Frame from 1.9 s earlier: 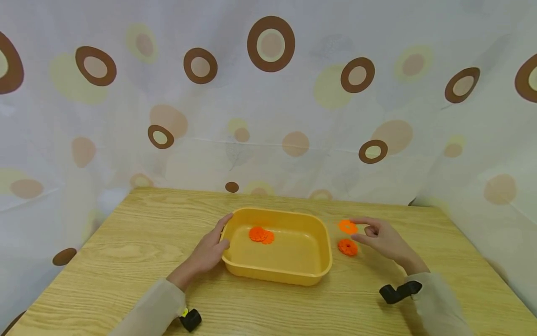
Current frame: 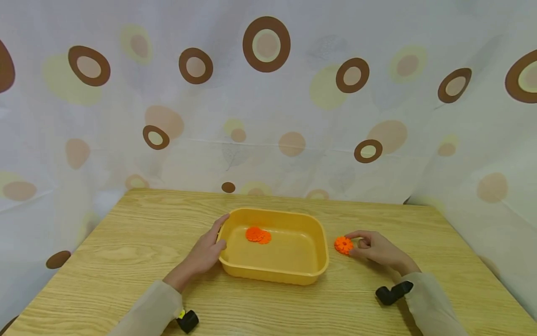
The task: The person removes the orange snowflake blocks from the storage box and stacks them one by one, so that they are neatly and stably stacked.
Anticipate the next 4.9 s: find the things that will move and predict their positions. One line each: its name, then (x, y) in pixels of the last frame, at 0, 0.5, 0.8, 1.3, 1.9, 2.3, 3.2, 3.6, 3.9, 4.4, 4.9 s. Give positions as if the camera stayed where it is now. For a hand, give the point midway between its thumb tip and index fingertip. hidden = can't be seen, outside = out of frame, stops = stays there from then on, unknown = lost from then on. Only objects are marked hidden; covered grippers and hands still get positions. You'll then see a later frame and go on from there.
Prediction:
right hand: (350, 241) (350, 241) (350, 239) (348, 231) (339, 226) (329, 220) (291, 202) (279, 202) (269, 209) (263, 221) (261, 225)

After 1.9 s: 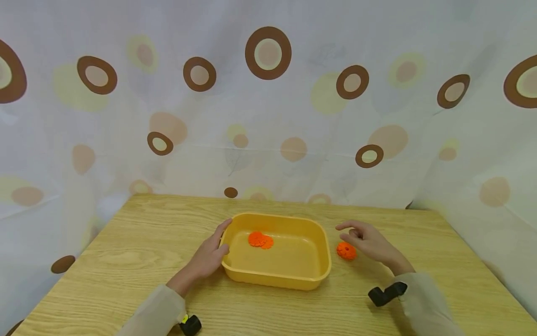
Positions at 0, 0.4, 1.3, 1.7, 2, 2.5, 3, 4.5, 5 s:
right hand: (341, 230) (331, 224) (292, 206) (281, 207) (271, 214) (265, 225) (263, 229) (264, 238) (264, 241)

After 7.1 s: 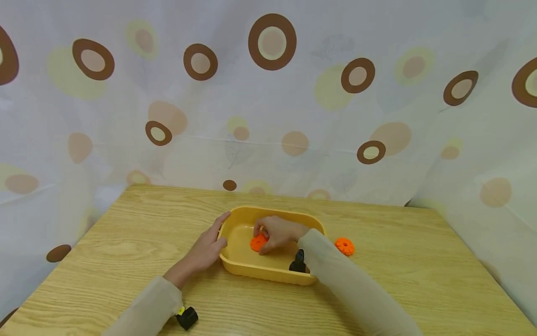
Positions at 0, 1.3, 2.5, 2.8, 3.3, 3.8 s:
orange snowflake block: (259, 241) (256, 230) (273, 219) (280, 219) (292, 220) (307, 222)
right hand: (265, 242) (261, 230) (277, 219) (285, 219) (295, 220) (309, 221)

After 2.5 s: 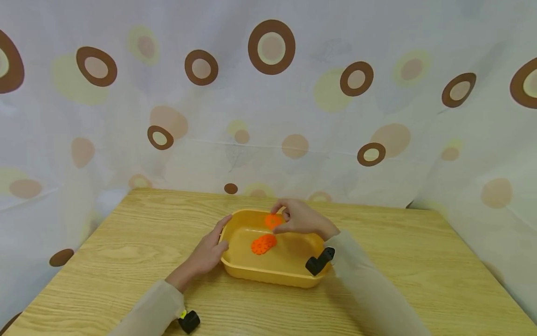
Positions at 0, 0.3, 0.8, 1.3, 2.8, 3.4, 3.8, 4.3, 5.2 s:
orange snowflake block: (274, 221) (281, 222) (293, 223) (308, 224) (343, 232) (349, 241) (348, 243) (348, 246) (347, 248)
right hand: (278, 222) (285, 221) (296, 222) (310, 223) (345, 232) (352, 239) (351, 242) stops

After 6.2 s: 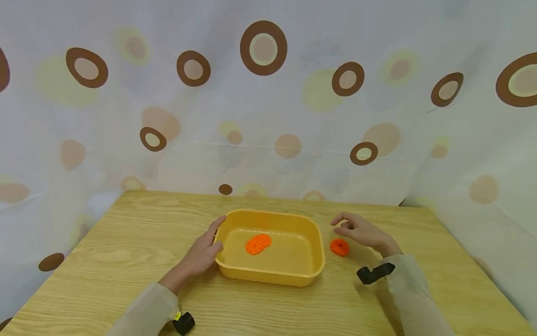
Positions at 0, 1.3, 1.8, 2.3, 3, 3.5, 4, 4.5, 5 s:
right hand: (337, 226) (311, 210) (303, 208) (294, 207) (277, 210) (271, 217) (264, 229) (261, 238) (263, 242)

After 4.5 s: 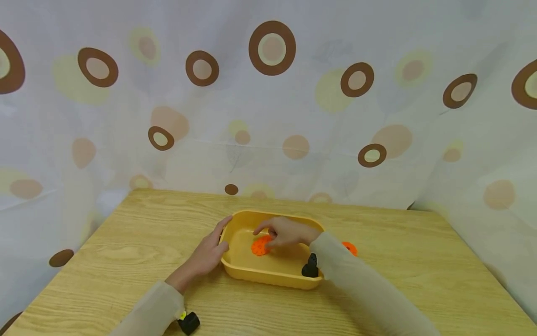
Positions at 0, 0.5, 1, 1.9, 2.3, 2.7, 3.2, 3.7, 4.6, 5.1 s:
orange snowflake block: (259, 248) (259, 248) (260, 247) (260, 244) (260, 239) (260, 234) (264, 222) (267, 216) (282, 207) (295, 213)
right hand: (266, 239) (268, 243) (268, 244) (266, 241) (267, 237) (268, 233) (271, 221) (273, 217) (288, 208) (302, 213)

